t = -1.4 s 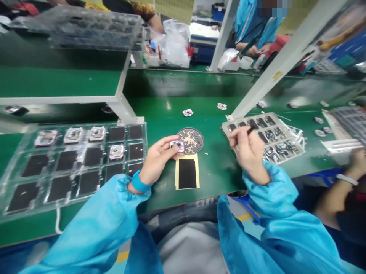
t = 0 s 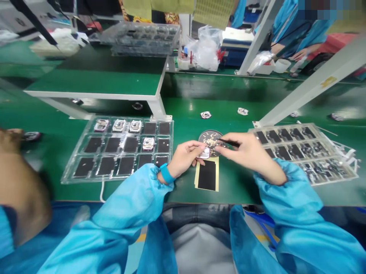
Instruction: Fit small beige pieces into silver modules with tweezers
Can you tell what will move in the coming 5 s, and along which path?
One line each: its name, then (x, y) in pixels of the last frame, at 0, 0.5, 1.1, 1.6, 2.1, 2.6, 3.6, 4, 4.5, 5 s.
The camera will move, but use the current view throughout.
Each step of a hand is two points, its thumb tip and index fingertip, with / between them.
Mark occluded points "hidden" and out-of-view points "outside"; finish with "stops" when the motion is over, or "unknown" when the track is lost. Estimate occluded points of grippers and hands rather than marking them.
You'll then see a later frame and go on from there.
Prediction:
black tweezers: (230, 142) (219, 145) (218, 137) (231, 139) (220, 144) stops
silver module with purple rim: (204, 152) (203, 160) (203, 160) (203, 151) (203, 146) stops
small screen with circuit board: (219, 145) (211, 153) (213, 149) (216, 142) (211, 145) (210, 145) (207, 143) (205, 145) stops
left hand: (208, 146)/(206, 147) (212, 156)/(210, 158) (212, 155)/(209, 161) (205, 145)/(208, 144) (199, 143)/(204, 138) (207, 151)/(206, 137) (208, 149)/(206, 137) (208, 149)/(207, 140) (207, 147)/(205, 141) (205, 148)/(206, 142)
right hand: (216, 147)/(217, 146) (207, 151)/(211, 151) (217, 138)/(217, 141) (216, 142)/(220, 142) (207, 148)/(210, 154) (208, 145)/(211, 151) (208, 145)/(210, 141) (205, 147)/(206, 142) (205, 146)/(207, 144) (211, 144)/(208, 143)

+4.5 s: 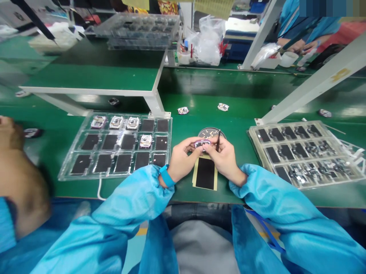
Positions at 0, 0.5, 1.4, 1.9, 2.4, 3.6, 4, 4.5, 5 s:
black tweezers: (218, 142) (220, 143) (213, 147) (224, 137) (225, 136) (212, 146) (214, 145) (230, 141) (226, 144)
silver module with purple rim: (202, 143) (200, 144) (198, 145) (200, 109) (167, 101) stops
silver module with purple rim: (183, 110) (183, 110) (183, 110) hidden hidden (192, 143) (192, 143) (196, 150) (196, 150)
left hand: (205, 146)/(203, 140) (203, 146)/(205, 140) (200, 148)/(205, 140) (197, 108)/(196, 105) (187, 109)/(182, 108) (200, 149)/(201, 136) (200, 148)/(199, 136) (203, 148)/(205, 143) (201, 148)/(205, 142)
right hand: (203, 144)/(206, 142) (209, 142)/(206, 141) (206, 148)/(204, 146) (218, 135)/(215, 135) (217, 140)/(216, 141) (204, 151)/(206, 149) (204, 151)/(207, 149) (217, 145)/(219, 144) (213, 148)/(213, 145)

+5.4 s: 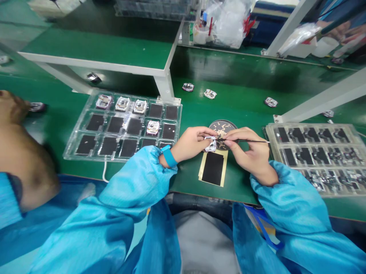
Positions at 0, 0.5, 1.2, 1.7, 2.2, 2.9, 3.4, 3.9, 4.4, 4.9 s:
black tweezers: (243, 140) (243, 142) (247, 141) (242, 138) (331, 128) (327, 171) (267, 135) (238, 126) (230, 129) (232, 129)
silver module with purple rim: (210, 143) (210, 143) (211, 141) (208, 137) (210, 134) (213, 142) (208, 144) (211, 132) (216, 132) (216, 131)
small screen with circuit board: hidden hidden hidden hidden hidden (313, 177) (259, 143) (222, 130) stops
left hand: (212, 142)/(218, 136) (210, 142)/(218, 135) (212, 143)/(220, 133) (211, 139)/(217, 128) (219, 135)/(215, 129) (222, 138)/(217, 137) (219, 135)/(216, 140) (209, 127)/(215, 124) (216, 139)/(219, 123) (217, 139)/(222, 123)
right hand: (226, 143)/(227, 141) (226, 143)/(227, 141) (231, 144)/(233, 141) (232, 144)/(233, 142) (304, 131)/(304, 137) (308, 177)/(315, 174) (256, 139)/(262, 138) (226, 132)/(226, 140) (222, 133)/(222, 146) (223, 132)/(223, 145)

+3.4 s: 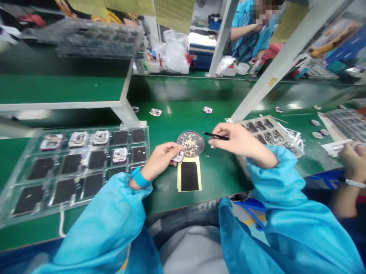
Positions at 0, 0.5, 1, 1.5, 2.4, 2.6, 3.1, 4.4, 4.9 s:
black tweezers: (217, 136) (196, 135) (192, 138) (193, 138) (192, 135) (193, 134) (195, 135) (189, 142) (197, 135)
silver module with purple rim: (178, 156) (173, 144) (177, 142) (177, 142) (177, 146) (178, 146) (181, 145) (174, 147) hidden
small screen with circuit board: (214, 144) (186, 141) (187, 141) (187, 141) (182, 144) (183, 144) (185, 144) (179, 147) hidden
left hand: (184, 145)/(185, 151) (174, 141)/(180, 137) (183, 150)/(183, 136) (184, 149)/(184, 135) (186, 149)/(184, 135) (186, 149)/(185, 135) (186, 146)/(184, 140) (181, 149)/(184, 144) unknown
right hand: (210, 141)/(215, 139) (188, 142)/(191, 149) (186, 143)/(190, 154) (186, 143)/(190, 153) (184, 143)/(186, 140) (184, 143)/(187, 139) (183, 144)/(185, 140) (186, 146)/(184, 144) (194, 136)/(192, 137)

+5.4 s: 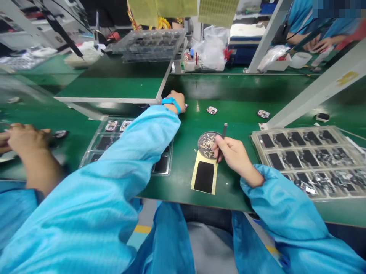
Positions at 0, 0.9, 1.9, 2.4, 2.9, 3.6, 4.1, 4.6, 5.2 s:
black tweezers: (222, 142) (214, 148) (217, 151) (220, 150) (218, 152) (216, 148) (217, 152) (220, 148) (321, 177)
silver module with purple rim: hidden (188, 157) (191, 155) (191, 154) (191, 152) (190, 150) (190, 154) (194, 154) (198, 156)
right hand: (215, 138)/(213, 150) (207, 150)/(210, 150) (206, 154)/(206, 152) (209, 152)/(210, 150) (207, 155)/(206, 152) (212, 149)/(213, 149) (209, 154)/(209, 153) (213, 147)/(215, 148) (306, 179)/(305, 176)

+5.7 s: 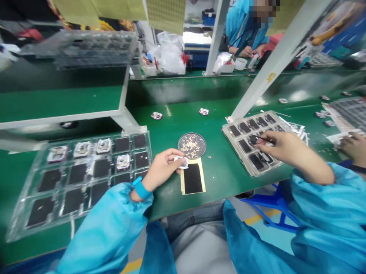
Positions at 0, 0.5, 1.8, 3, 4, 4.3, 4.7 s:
black tweezers: (264, 139) (278, 152) (200, 149) (198, 148) stops
silver module with purple rim: (181, 162) (184, 164) (179, 151) (183, 152) stops
small screen with circuit board: (256, 141) (267, 154) (188, 150) (190, 153) (186, 154) stops
left hand: (189, 159)/(185, 156) (190, 161)/(187, 158) (182, 159)/(181, 143) (188, 159)/(184, 144) stops
right hand: (260, 146)/(262, 144) (269, 157)/(267, 153) (187, 155)/(191, 159) (187, 153)/(192, 159) (187, 153)/(189, 156) (187, 153)/(192, 157) (188, 153)/(190, 148)

